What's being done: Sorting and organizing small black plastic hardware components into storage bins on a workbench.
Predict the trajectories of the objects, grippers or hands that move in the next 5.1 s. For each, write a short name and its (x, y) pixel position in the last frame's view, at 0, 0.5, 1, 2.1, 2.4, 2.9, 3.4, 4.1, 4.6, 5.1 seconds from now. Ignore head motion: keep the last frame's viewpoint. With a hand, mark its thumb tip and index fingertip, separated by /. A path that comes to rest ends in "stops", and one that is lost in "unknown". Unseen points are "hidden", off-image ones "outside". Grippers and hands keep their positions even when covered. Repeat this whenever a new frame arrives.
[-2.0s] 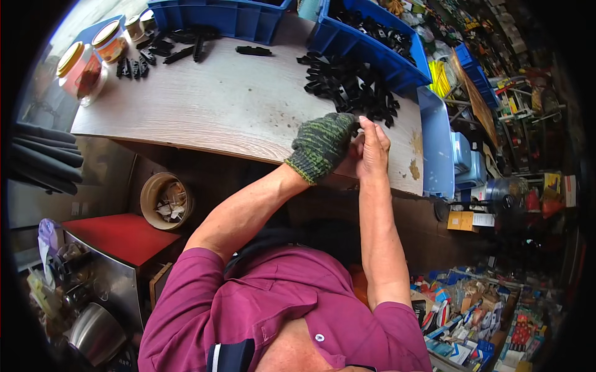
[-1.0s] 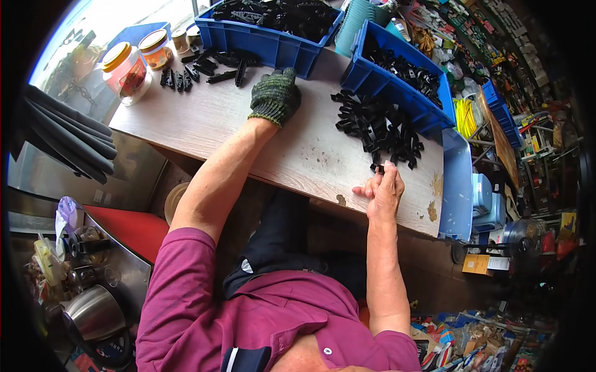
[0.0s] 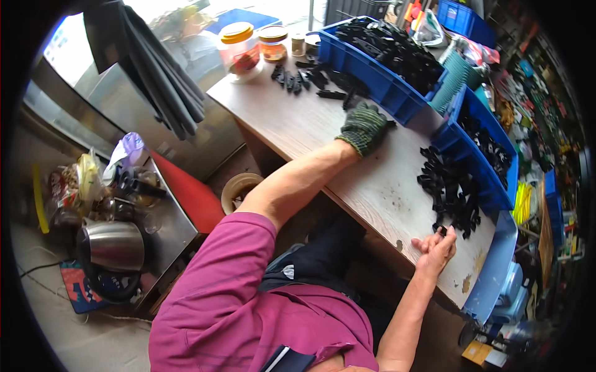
long black plastic clip body: (389, 124) (414, 175) (433, 231) hidden hidden hidden hidden hidden hidden hidden
long black plastic clip body: (332, 94) (332, 94) (332, 94) (332, 94) (332, 94) (332, 94) (332, 94) (332, 94) (365, 131) (401, 182)
left hand: (390, 127)/(380, 122) (424, 238)/(429, 222) (427, 222)/(428, 218) (422, 231)/(429, 216) (427, 237)/(432, 221) (429, 238)/(434, 222) (430, 239)/(435, 223) (436, 238)/(434, 229) (355, 102)/(354, 90) (355, 109)/(357, 102)
right hand: (454, 226)/(439, 232) (450, 229)/(438, 230) (447, 230)/(435, 235) (443, 226)/(450, 230) (435, 225)/(440, 231) (438, 224)/(442, 229) (447, 224)/(447, 230) stops

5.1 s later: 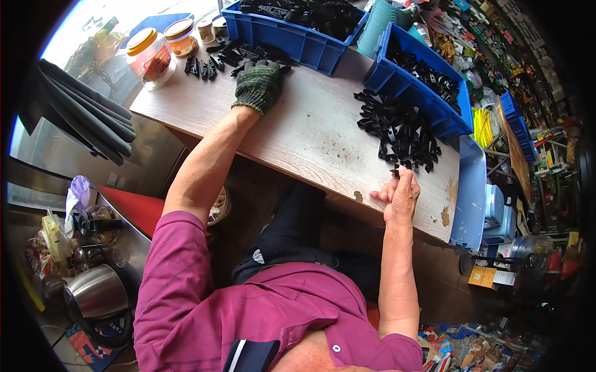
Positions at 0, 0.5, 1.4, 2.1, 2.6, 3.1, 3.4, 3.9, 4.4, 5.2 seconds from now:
small black plastic clip lever: (396, 172) (400, 175) (407, 179) hidden hidden hidden hidden hidden hidden hidden
long black plastic clip body: (339, 133) (393, 181) (401, 179) hidden hidden hidden hidden hidden hidden hidden
small black plastic clip lever: hidden hidden hidden hidden hidden (394, 156) (392, 157) (390, 159) (394, 162) (399, 171)
long black plastic clip body: hidden (244, 67) (244, 67) (244, 67) (244, 67) (244, 67) (244, 67) hidden hidden (391, 176)
left hand: (277, 74)/(278, 67) (382, 184)/(381, 173) (379, 164)/(380, 154) (374, 152)/(378, 147) (381, 156)/(381, 150) (388, 161)/(394, 149) (386, 162)/(395, 147) (281, 66)/(273, 61) (244, 58)/(235, 62) (377, 175)/(377, 164)
right hand: (404, 165)/(396, 180) (413, 170)/(397, 172) (421, 176)/(412, 190) (411, 163)/(408, 167) (396, 153)/(392, 160) (399, 157)/(394, 162) (398, 154)/(389, 162) (398, 157)/(390, 169) (404, 159)/(394, 173) (411, 167)/(395, 170)

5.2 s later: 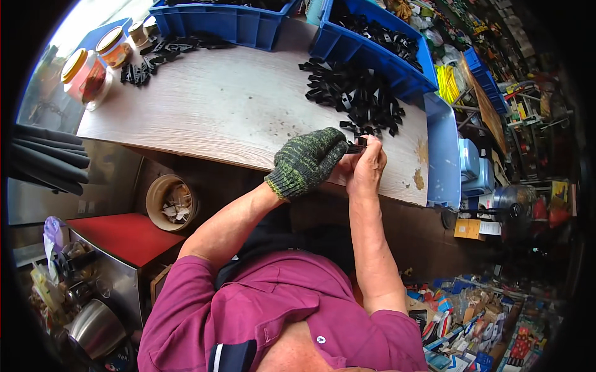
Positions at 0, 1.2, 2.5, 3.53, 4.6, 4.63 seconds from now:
long black plastic clip body: (353, 148) (440, 148) hidden hidden hidden hidden
small black plastic clip lever: hidden hidden (343, 129) (343, 138) stops
left hand: (337, 149)/(336, 137) (345, 145)/(344, 129) (339, 125)/(337, 128) (222, 85)/(223, 75) (324, 148)/(326, 139) (324, 147)/(325, 138)
right hand: (375, 135)/(358, 140) (409, 136)/(404, 145) (346, 131)/(338, 135) (353, 129)/(339, 143) (356, 133)/(342, 145) (356, 134)/(342, 145)

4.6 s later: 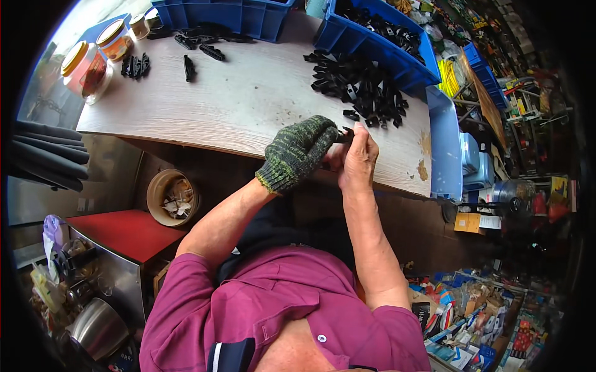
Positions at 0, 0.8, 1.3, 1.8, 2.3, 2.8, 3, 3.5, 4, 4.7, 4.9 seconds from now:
long black plastic clip body: (342, 138) (385, 136) (421, 147) stops
small black plastic clip lever: hidden hidden hidden (389, 119) (389, 129) (337, 130) (332, 133) (342, 135) (354, 136) (373, 138) (377, 139)
long black plastic clip body: (189, 68) hidden hidden (217, 67) (264, 75) (264, 75) (264, 75) (281, 82) (341, 141) (359, 145) (374, 141)
left hand: (328, 136)/(329, 127) (213, 57)/(215, 48) (191, 64)/(188, 49) (215, 69)/(208, 64) (262, 103)/(262, 84) (327, 140)/(326, 129) (327, 147)/(325, 136) (270, 80)/(272, 71) (324, 141)/(323, 131) (345, 143)/(346, 124) (337, 147)/(338, 127)
right hand: (360, 123)/(346, 134) (402, 128)/(390, 137) (391, 120)/(396, 127) (384, 120)/(389, 120) (392, 128)/(391, 131) (343, 130)/(336, 130) (339, 126)/(335, 141) (352, 126)/(344, 141) (365, 131)/(353, 140) (361, 136)/(358, 151) (389, 136)/(380, 150)

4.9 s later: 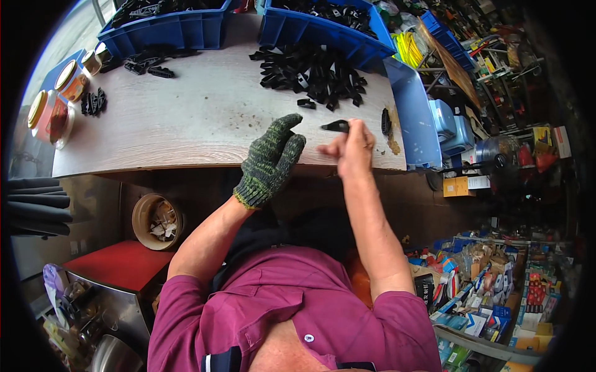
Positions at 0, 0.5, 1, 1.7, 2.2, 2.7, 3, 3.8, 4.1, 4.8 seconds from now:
small black plastic clip lever: (306, 103) (306, 103) (315, 109) (315, 113) (318, 115) (315, 124) (319, 121) (327, 122) (323, 124) hidden
long black plastic clip body: (161, 72) (161, 72) (161, 72) (161, 72) (161, 72) (161, 72) (193, 80) (310, 128) (317, 130) (397, 105)
left hand: (298, 140)/(297, 119) (307, 126)/(312, 110) (304, 115)/(305, 108) (309, 110)/(311, 95) (318, 128)/(311, 115) (270, 106)/(256, 82) (179, 73)/(167, 66) (300, 133)/(299, 124) (305, 126)/(306, 122) (322, 139)/(321, 123)
right hand: (353, 118)/(347, 134) (421, 125)/(414, 132) (350, 115)/(347, 120) (312, 115)/(317, 112) (322, 108)/(321, 119) (321, 110)/(319, 128) (326, 111)/(320, 124) (340, 113)/(326, 127) (334, 118)/(323, 126) (415, 108)/(404, 113)

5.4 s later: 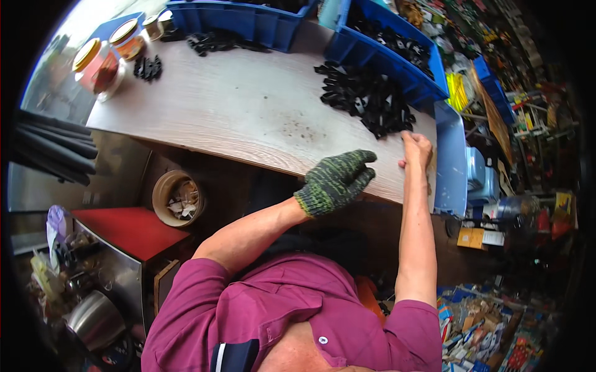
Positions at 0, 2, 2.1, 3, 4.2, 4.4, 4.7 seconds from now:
long black plastic clip body: hidden (274, 106) (271, 106) (317, 128) (375, 157) (365, 157) (361, 157)
left hand: (371, 174)/(372, 157) (278, 99)/(274, 86) (273, 103)/(269, 89) (304, 134)/(303, 123) (366, 157)/(366, 144) (354, 140)/(356, 130) (331, 91)/(328, 83)
right hand: (404, 129)/(406, 137) (383, 142)/(373, 161) (382, 141)/(372, 161) (386, 145)/(371, 154) (383, 153)/(375, 164) stops

